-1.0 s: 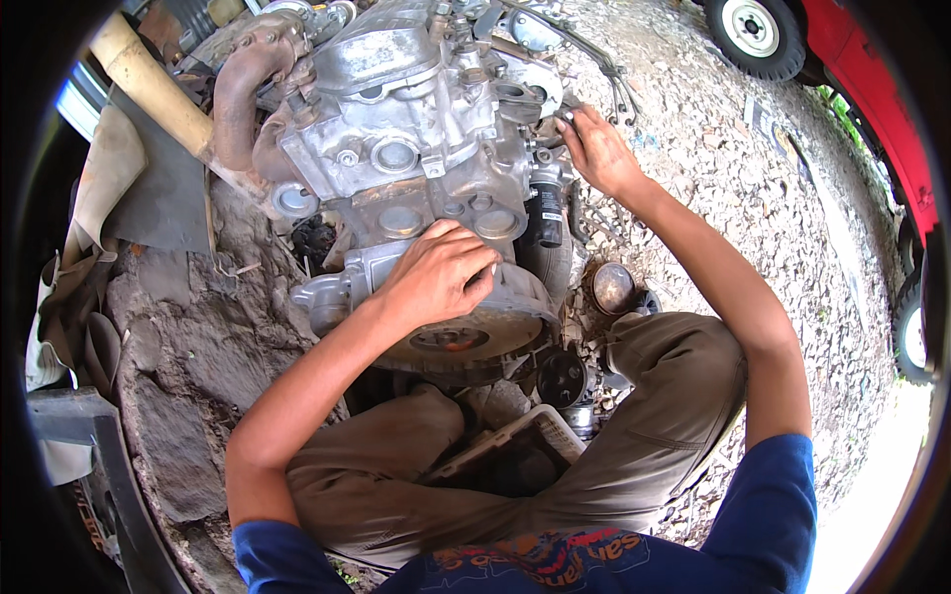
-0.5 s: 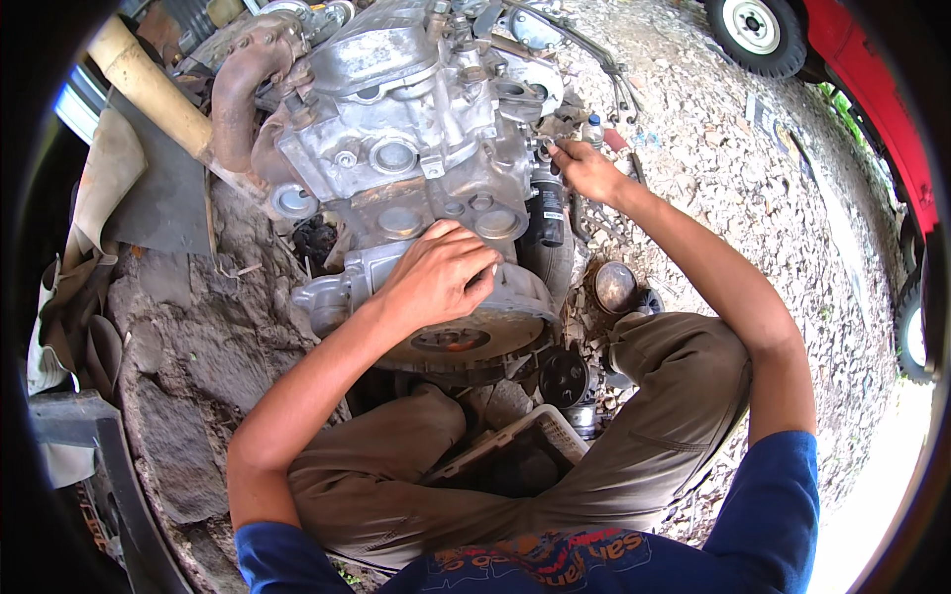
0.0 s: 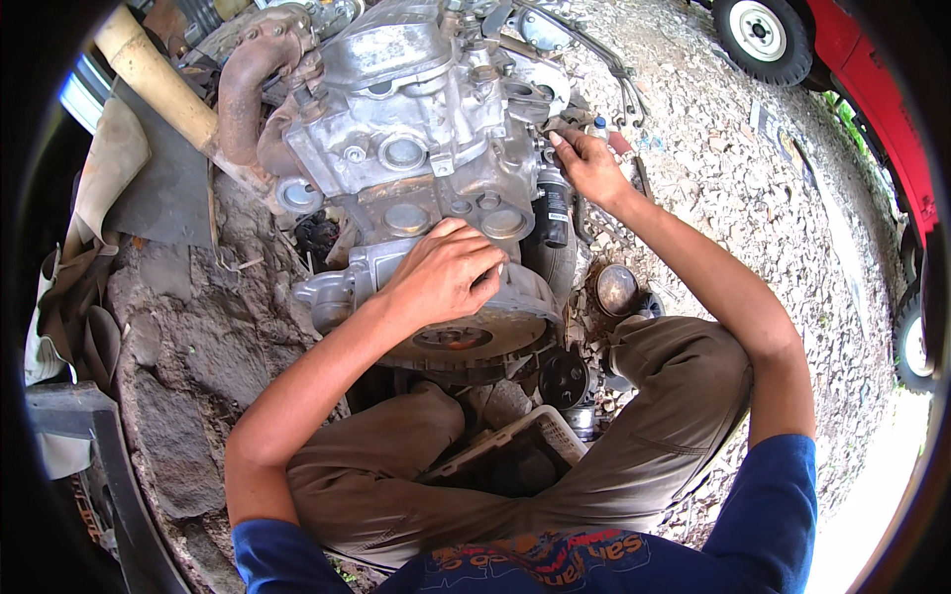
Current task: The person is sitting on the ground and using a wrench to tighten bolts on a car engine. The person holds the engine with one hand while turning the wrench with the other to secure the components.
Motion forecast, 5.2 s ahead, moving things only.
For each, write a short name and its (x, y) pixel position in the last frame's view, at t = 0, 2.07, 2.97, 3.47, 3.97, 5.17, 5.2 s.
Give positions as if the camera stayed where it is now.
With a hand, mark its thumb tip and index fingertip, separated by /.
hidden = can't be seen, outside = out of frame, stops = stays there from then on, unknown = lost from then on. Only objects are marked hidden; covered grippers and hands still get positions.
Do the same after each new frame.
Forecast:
small metal wrench: (548, 151) (558, 187) stops

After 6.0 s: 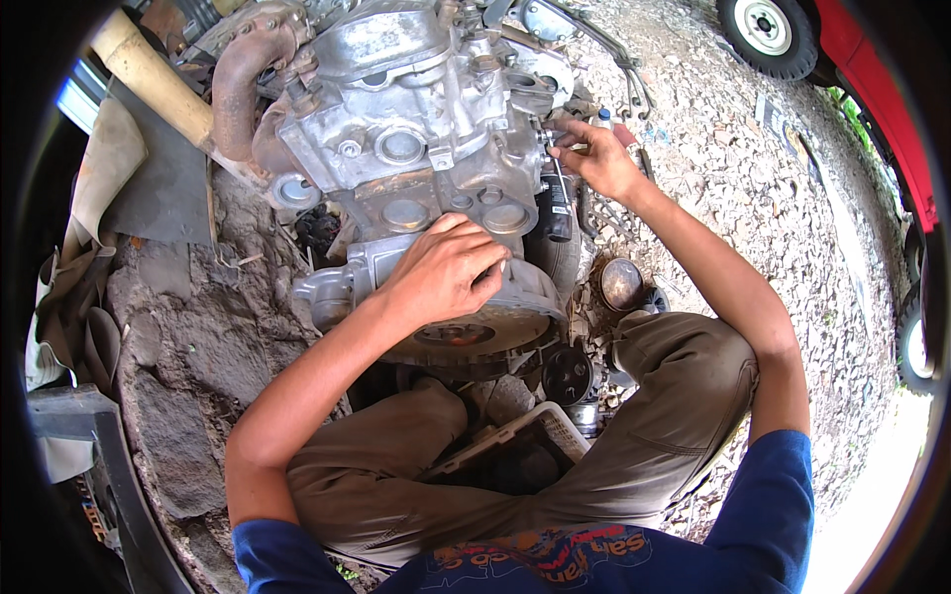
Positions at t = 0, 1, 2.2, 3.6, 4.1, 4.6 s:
small metal wrench: (562, 181) (563, 178) (547, 145) stops
right hand: (553, 152)/(546, 127) (555, 141)/(552, 132) (542, 129)/(550, 143) stops

